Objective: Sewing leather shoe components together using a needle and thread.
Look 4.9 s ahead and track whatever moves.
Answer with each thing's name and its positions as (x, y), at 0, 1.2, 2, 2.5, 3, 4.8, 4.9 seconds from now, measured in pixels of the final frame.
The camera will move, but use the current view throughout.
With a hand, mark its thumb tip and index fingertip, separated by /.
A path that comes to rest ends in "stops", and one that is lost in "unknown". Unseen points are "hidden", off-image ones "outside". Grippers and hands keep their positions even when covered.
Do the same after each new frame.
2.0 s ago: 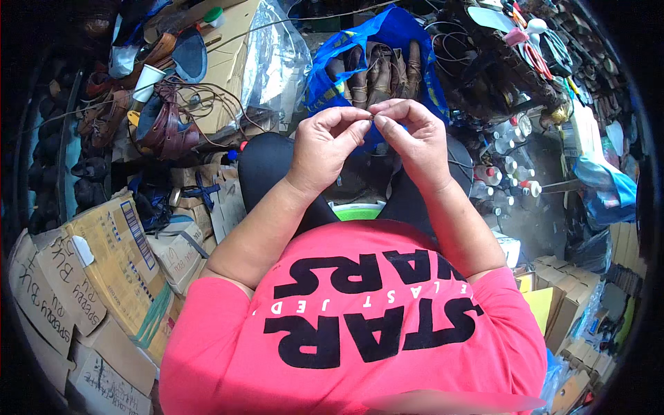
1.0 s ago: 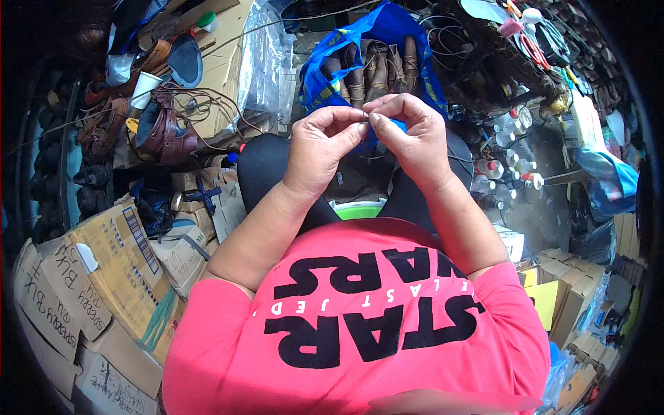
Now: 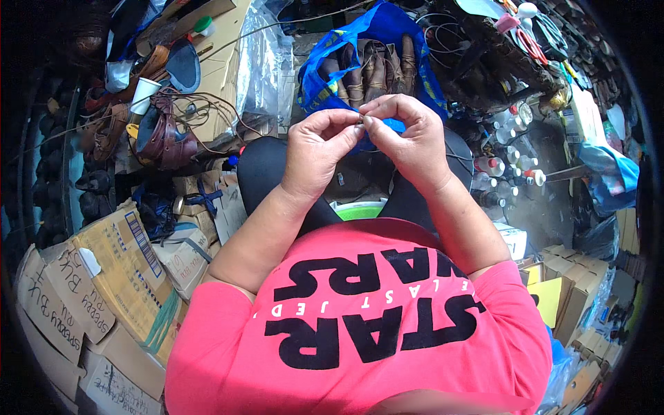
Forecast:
left hand: (358, 129)/(359, 117) (351, 123)/(355, 102) (372, 128)/(376, 115) (365, 120)/(368, 111) (361, 124)/(364, 112) (351, 122)/(347, 101) (351, 120)/(348, 100)
right hand: (369, 122)/(373, 120) (370, 115)/(371, 111) (374, 106)/(374, 107) (373, 112)/(376, 111) stops

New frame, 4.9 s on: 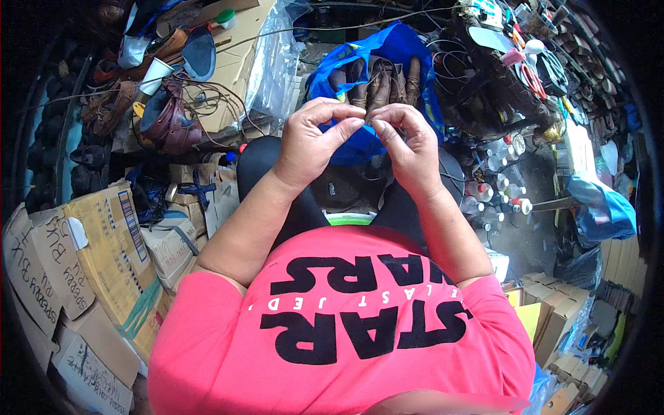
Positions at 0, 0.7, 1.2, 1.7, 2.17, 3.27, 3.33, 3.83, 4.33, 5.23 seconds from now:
left hand: (358, 129)/(357, 111) (364, 119)/(364, 119) (368, 119)/(367, 122) (364, 110)/(371, 104) (370, 118)/(370, 119) (368, 132)/(373, 124) stops

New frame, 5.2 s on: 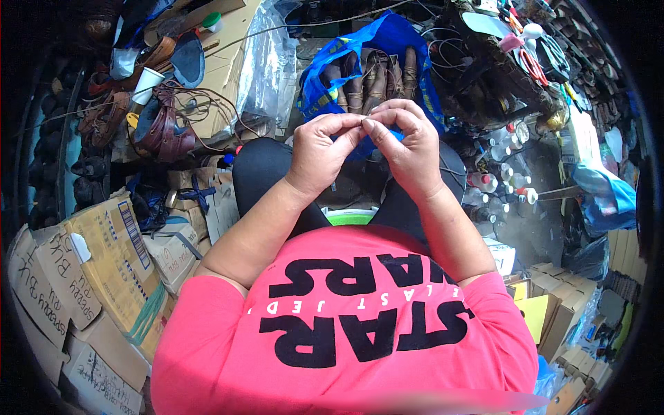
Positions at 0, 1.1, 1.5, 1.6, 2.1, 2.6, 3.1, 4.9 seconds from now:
sewing needle with dark thread: (363, 120) (367, 118) (367, 118) (368, 118) (366, 117) (373, 111) (368, 115) (368, 119)
left hand: (360, 130)/(363, 121) (359, 127)/(360, 114) (358, 123)/(359, 111) (359, 124)/(361, 111) (352, 115)/(351, 115) (367, 116)/(367, 103) (353, 98)/(359, 103) unknown
right hand: (369, 126)/(374, 122) (374, 124)/(375, 120) (374, 126)/(375, 122) (375, 126)/(376, 122) (371, 123)/(377, 121) (381, 114)/(376, 115) (379, 117)/(376, 117) (375, 123)/(379, 122)

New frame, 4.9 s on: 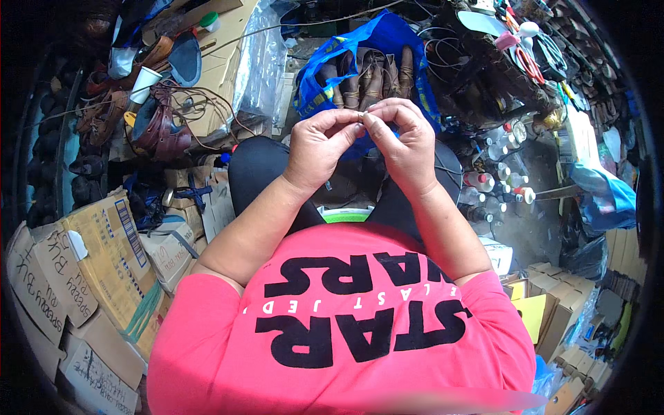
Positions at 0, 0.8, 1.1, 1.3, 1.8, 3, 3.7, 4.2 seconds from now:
sewing needle with dark thread: (362, 117) (363, 116) (363, 116) (363, 115) (365, 115) (364, 121) (351, 108) (350, 107)

